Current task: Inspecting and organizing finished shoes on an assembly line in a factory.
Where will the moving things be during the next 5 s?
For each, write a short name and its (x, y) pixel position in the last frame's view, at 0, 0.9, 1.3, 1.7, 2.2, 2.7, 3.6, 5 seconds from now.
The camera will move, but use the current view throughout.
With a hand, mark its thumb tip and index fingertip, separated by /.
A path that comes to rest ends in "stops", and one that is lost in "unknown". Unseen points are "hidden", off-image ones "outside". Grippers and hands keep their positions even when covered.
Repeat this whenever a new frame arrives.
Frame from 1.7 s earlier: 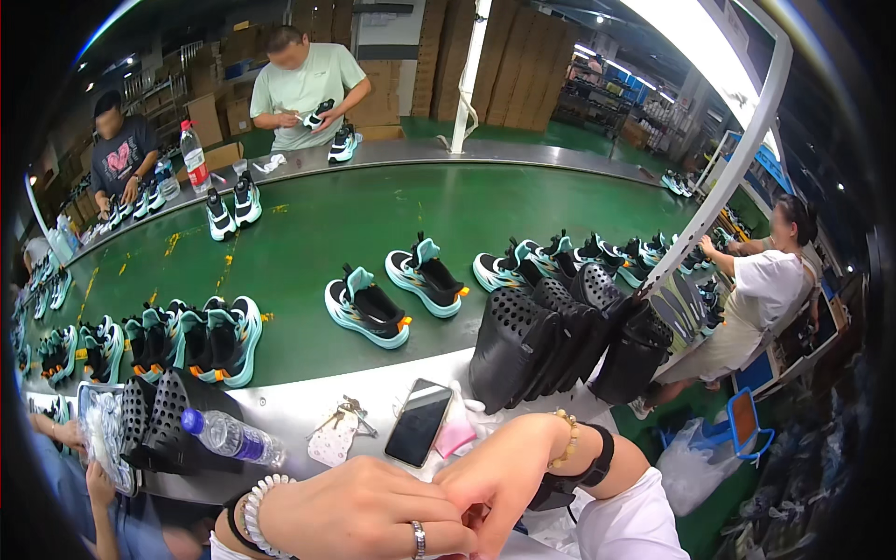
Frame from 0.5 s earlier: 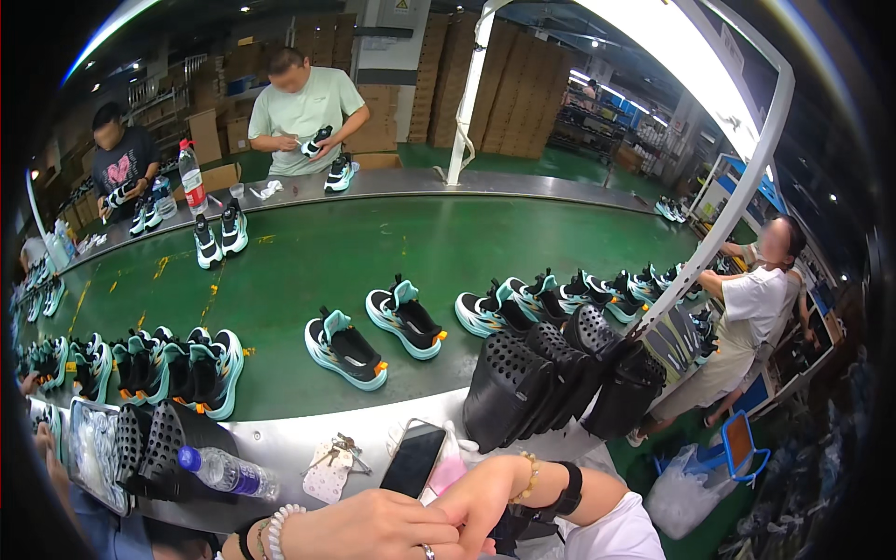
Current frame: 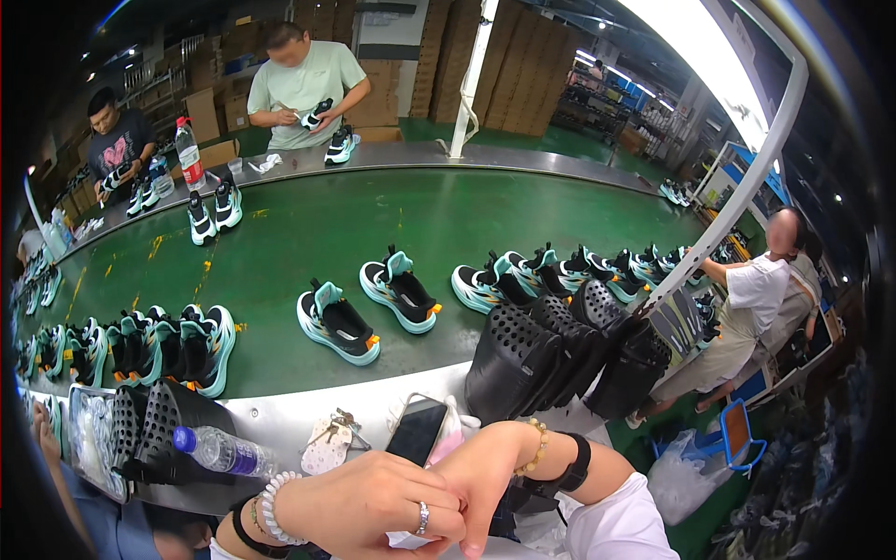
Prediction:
left hand: (441, 544)/(455, 541) outside/(490, 559) (466, 559)/outside (484, 551)/(496, 547) (501, 554)/(520, 546) (494, 553)/(511, 538) (535, 513)/(549, 504) (534, 482)/(545, 474)
right hand: (464, 555)/(460, 537) outside/(481, 554) outside/(475, 551) outside/(486, 540) (498, 559)/(495, 539) (508, 551)/(496, 544) (525, 529)/(516, 519) (545, 501)/(534, 505)

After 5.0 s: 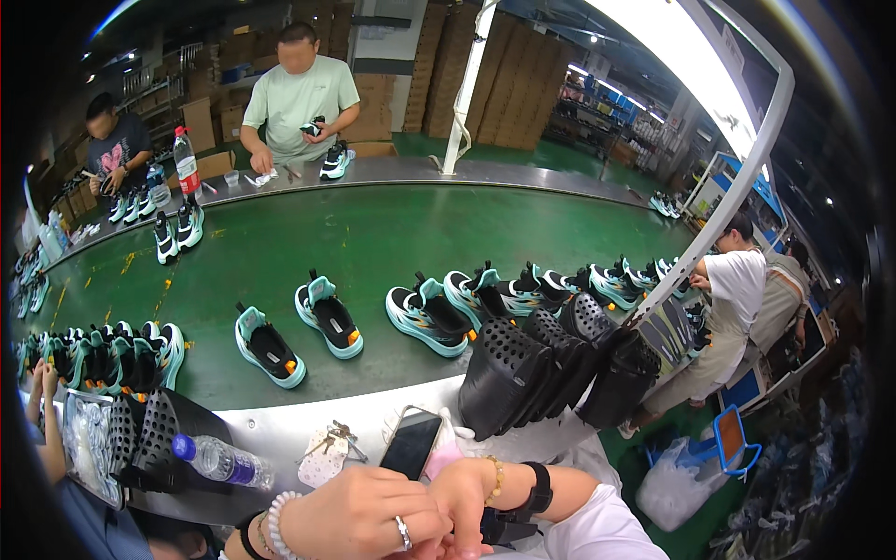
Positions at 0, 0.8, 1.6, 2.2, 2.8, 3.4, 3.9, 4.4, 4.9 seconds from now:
black and mint sneaker: (269, 349) (288, 331) (374, 336) (356, 346) (341, 332) (344, 326) (299, 342) stops
black and mint sneaker: (328, 318) (332, 321) (394, 329) (394, 329) (394, 329) (394, 329) (368, 340) (353, 334) (349, 333)
black perforated shoe insert: hidden hidden (572, 340) (439, 333) hidden hidden hidden hidden hidden
black perforated shoe insert: hidden hidden hidden hidden hidden (611, 319) (577, 323) (360, 333) hidden
left hand: (433, 538)/(440, 532) (310, 356)/(310, 323) (391, 372)/(384, 344) (373, 380)/(369, 363) (353, 391)/(358, 371) (362, 362)/(359, 337) (373, 373)/(365, 362) (367, 376)/(358, 365) (363, 382)/(353, 373)
right hand: (453, 557)/(450, 556) (544, 437)/(553, 431) (549, 368)/(568, 365) (449, 352)/(487, 338) (347, 343)/(351, 346) (553, 328)/(571, 308) (569, 350)/(599, 334) (354, 346)/(367, 339) (356, 342)/(358, 342)

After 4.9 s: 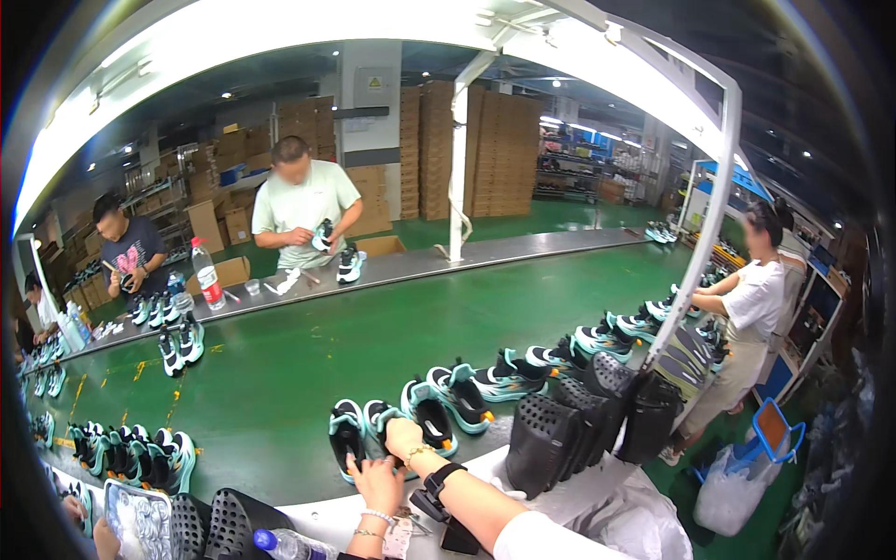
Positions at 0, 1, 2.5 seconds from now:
black and mint sneaker: (428, 416) (413, 422) (389, 422)
black and mint sneaker: (461, 398) (461, 398) (444, 408)
left hand: (404, 470)/(393, 463) (429, 457)/(422, 444) (440, 431)/(433, 423)
right hand: (391, 434)/(393, 435) (457, 432)/(490, 419) (578, 409)/(593, 390)

